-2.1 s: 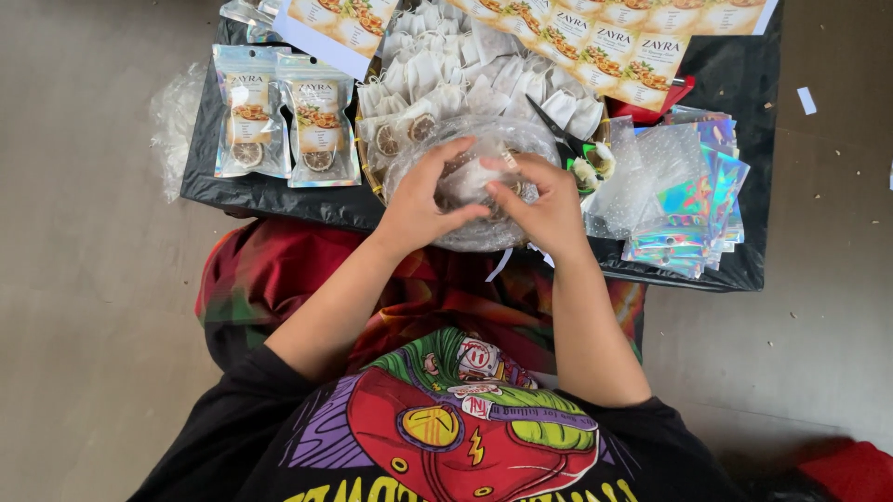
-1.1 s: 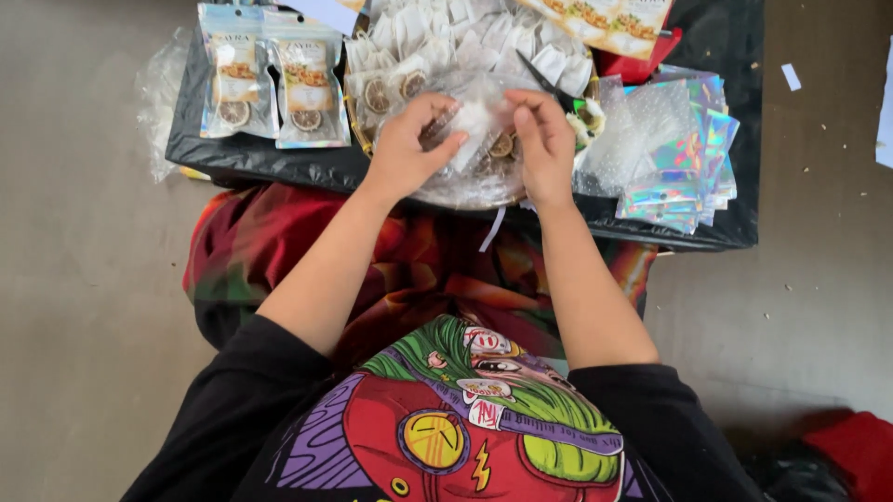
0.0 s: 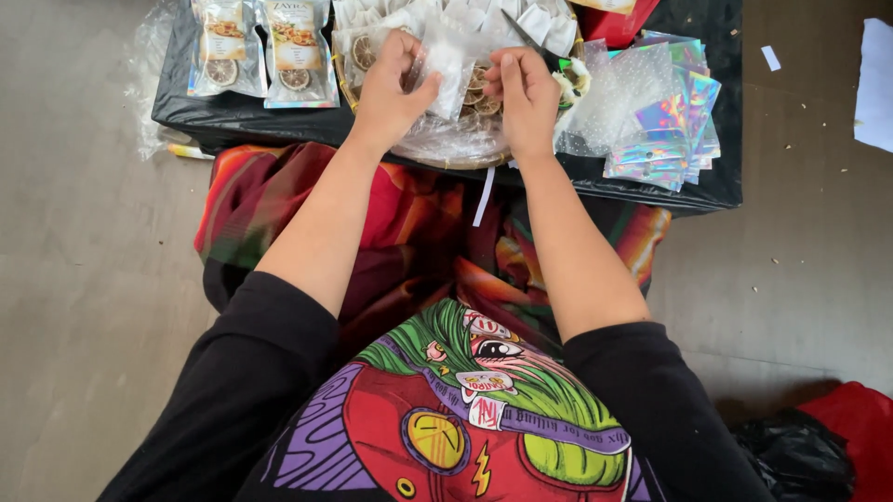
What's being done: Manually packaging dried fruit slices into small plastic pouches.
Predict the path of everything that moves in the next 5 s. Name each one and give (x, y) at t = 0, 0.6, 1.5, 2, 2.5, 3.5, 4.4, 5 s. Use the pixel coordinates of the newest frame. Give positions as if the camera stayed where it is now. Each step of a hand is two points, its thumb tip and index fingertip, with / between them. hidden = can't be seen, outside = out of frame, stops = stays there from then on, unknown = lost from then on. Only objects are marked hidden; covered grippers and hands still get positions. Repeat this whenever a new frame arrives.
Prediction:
small clear plastic pouch with white sachet: (451, 67) (450, 69) (457, 70) (460, 72) (454, 70) (401, 23) (383, 22) (451, 51)
left hand: (436, 73)/(415, 67) (437, 73)/(416, 67) (444, 77)/(424, 67) (452, 82)/(434, 62) (451, 89)/(443, 58) (394, 37)/(400, 19) (378, 36)/(388, 19) (440, 67)/(434, 39)
right hand: (509, 56)/(491, 64) (508, 56)/(491, 64) (508, 57)/(489, 62) (468, 79)/(478, 75) (478, 74)/(487, 71) (479, 71)/(454, 67) (434, 77)/(432, 70) (501, 43)/(510, 33)

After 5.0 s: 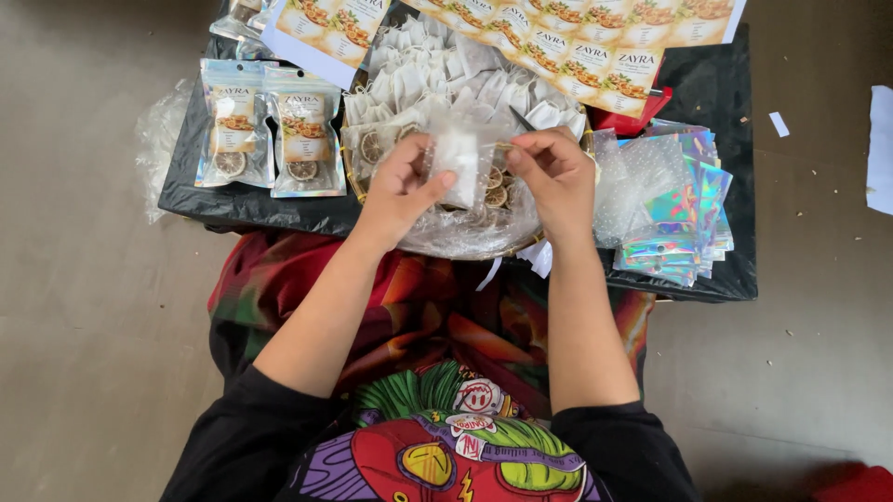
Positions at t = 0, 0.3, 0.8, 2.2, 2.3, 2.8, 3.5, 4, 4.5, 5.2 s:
small clear plastic pouch with white sachet: (459, 162) (472, 169) (474, 177) (472, 179) (470, 180) (470, 185) stops
dried citrus slice: (508, 151) (501, 132) (494, 154) (493, 158) (489, 162) (478, 173) (480, 177) (479, 180) (476, 182) (466, 185)
left hand: (448, 178)/(443, 149) (464, 182)/(459, 161) (467, 185)/(461, 169) (467, 189)/(465, 167) (467, 191)/(465, 169) (466, 193)/(465, 166) (461, 185)/(467, 170) (454, 198)/(466, 158) (456, 196)/(469, 157) (466, 193)/(466, 158)
right hand: (510, 150)/(519, 140) (517, 143)/(520, 131) (520, 160)/(519, 146) (509, 164)/(518, 150) (504, 166)/(515, 153) (494, 179)/(506, 164) (496, 174)/(505, 162) (497, 173)/(504, 162) (488, 182)/(500, 167) (479, 203)/(485, 172)

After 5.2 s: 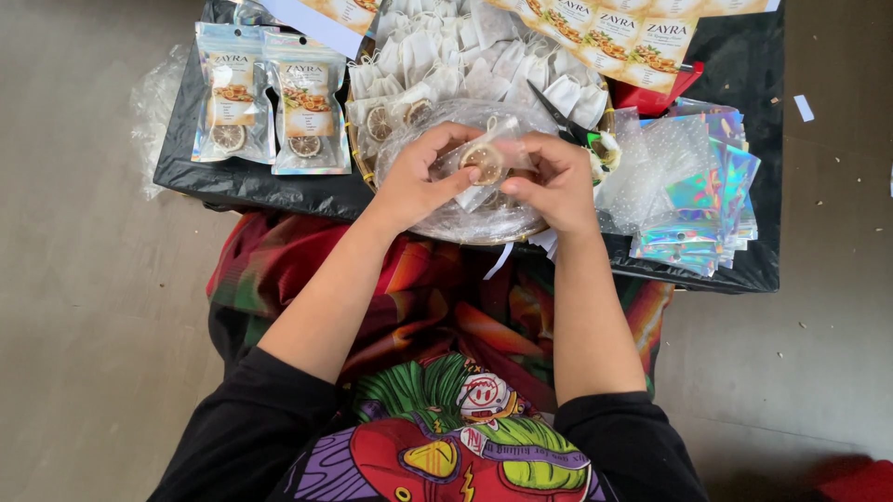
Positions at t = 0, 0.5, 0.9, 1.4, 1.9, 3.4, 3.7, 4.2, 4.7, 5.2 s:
dried citrus slice: (481, 165) (496, 161) (499, 161) (502, 159) (495, 162) (490, 169) (485, 174) (478, 176) (474, 179) (475, 184)
right hand: (496, 184)/(502, 150) (503, 156)/(518, 146) (509, 153)/(522, 149) (516, 147)/(521, 136) (505, 158)/(513, 141) (498, 159)/(502, 152) (493, 167)/(497, 156) (508, 153)/(501, 152) (538, 152)/(528, 124) (520, 148)/(514, 127)

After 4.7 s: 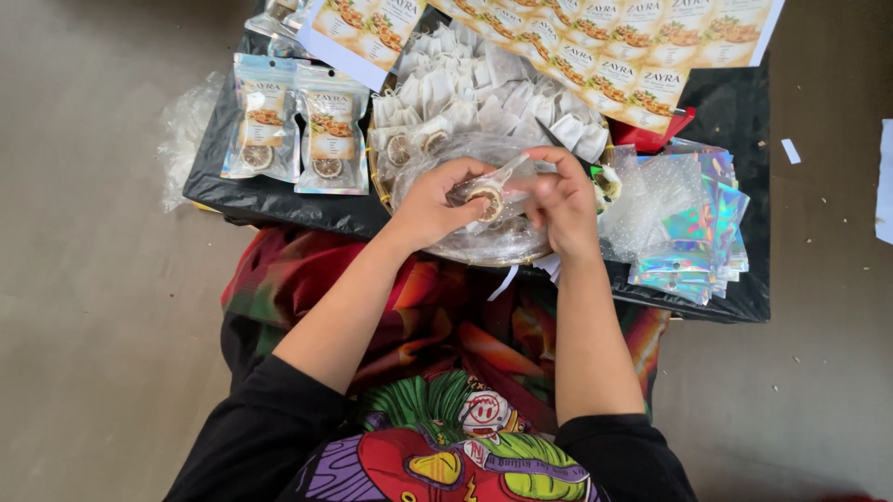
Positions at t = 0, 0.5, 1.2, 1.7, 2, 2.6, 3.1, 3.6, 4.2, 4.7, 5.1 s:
small clear plastic pouch with white sachet: (491, 194) (493, 200) (493, 207) (497, 222) (515, 207) (495, 199) stops
dried citrus slice: (484, 204) (485, 208) (484, 216) (489, 225) hidden hidden hidden hidden hidden hidden hidden
left hand: (490, 206)/(490, 172) (489, 205)/(494, 156) (487, 213)/(496, 166) (493, 218)/(507, 167) (491, 198)/(507, 164) (489, 183)/(494, 162) (482, 171)/(495, 159) (481, 167)/(494, 153) (486, 177)/(494, 153) (484, 175)/(502, 169) (470, 175)/(494, 181)
right hand: (544, 182)/(535, 156) (527, 178)/(522, 158) (500, 212)/(499, 187) (507, 220)/(507, 198) (534, 195)/(538, 191) (514, 184)/(518, 165) (515, 177)/(516, 167) (511, 181)/(514, 166) (514, 178)/(515, 165) (515, 179)/(511, 176) (520, 177)/(504, 179)

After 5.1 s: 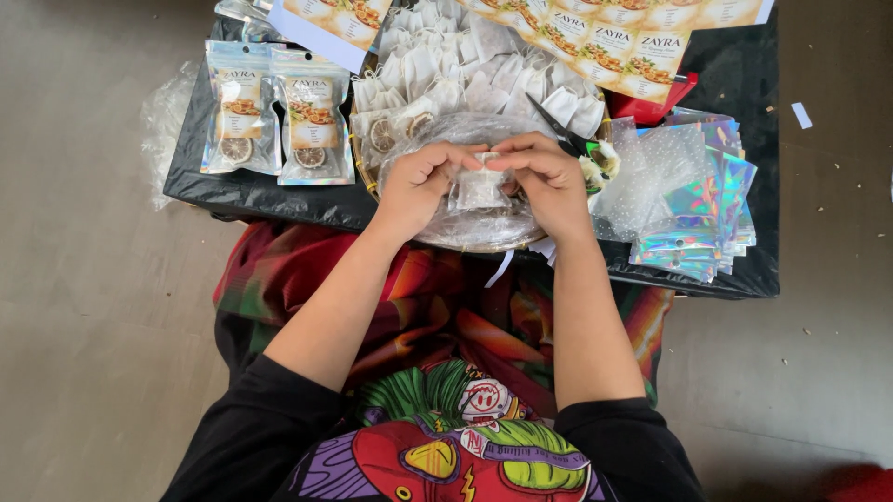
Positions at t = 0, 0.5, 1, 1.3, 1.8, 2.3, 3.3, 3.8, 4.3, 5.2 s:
left hand: (456, 160)/(481, 165) (454, 164)/(480, 170) (450, 168)/(471, 181) (457, 179)/(475, 178) (475, 182)/(471, 149) (469, 175)/(465, 146) (472, 172)/(466, 153) stops
right hand: (509, 159)/(492, 162) (480, 182)/(495, 163) (490, 172)/(495, 166) (484, 177)/(496, 165) (489, 172)/(501, 159) (492, 172)/(501, 150) (734, 69)/(719, 60) (688, 64)/(732, 74) (689, 46)/(714, 66) (680, 90)/(695, 119)

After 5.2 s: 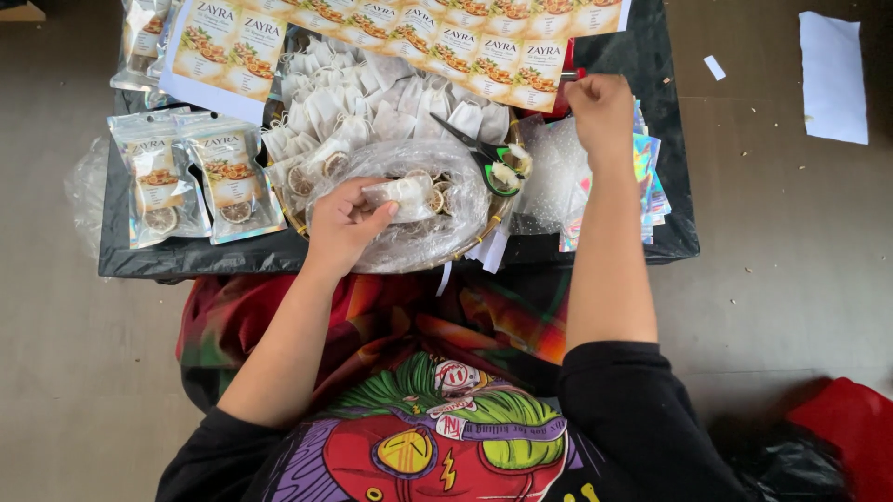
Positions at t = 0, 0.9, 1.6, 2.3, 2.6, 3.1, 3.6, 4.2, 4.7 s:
piece of clear tape: (572, 77) (571, 79) (578, 96) (405, 161) (402, 175) (391, 194) stops
left hand: (391, 205)/(385, 187) (393, 205)/(388, 188) (391, 205)/(387, 192) (386, 197)/(383, 205) (387, 195)/(365, 216) (387, 198)/(389, 207) (387, 197)/(390, 203) stops
right hand: (571, 86)/(588, 112) (574, 89)/(572, 102) (583, 100)/(580, 113) (401, 196)/(408, 139) (401, 199)/(396, 186) (404, 206)/(409, 208) (396, 201)/(420, 203) (399, 192)/(420, 190) (403, 195)/(419, 187)

